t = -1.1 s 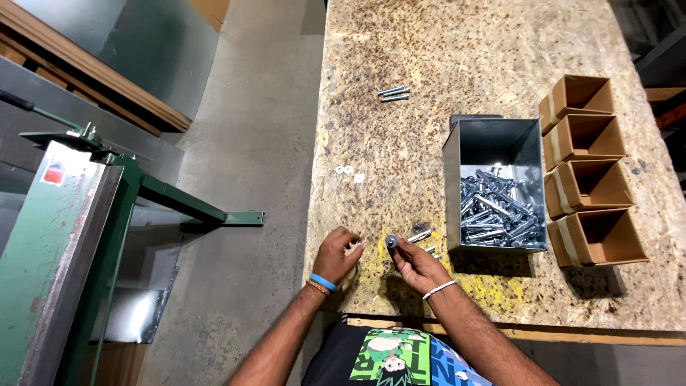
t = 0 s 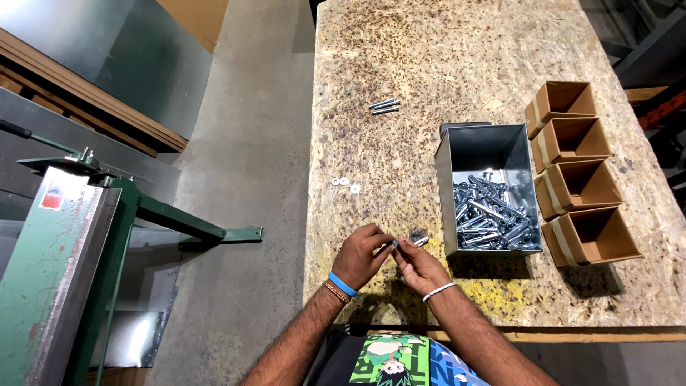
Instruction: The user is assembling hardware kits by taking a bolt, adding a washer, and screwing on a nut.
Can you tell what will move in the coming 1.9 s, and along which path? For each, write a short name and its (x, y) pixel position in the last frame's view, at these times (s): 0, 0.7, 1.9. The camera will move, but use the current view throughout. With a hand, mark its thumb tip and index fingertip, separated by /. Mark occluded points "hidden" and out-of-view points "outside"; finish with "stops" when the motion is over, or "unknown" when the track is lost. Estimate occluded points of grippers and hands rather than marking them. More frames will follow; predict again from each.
left hand: (391, 246)/(393, 242) (396, 244)/(392, 232) (381, 228)/(374, 237)

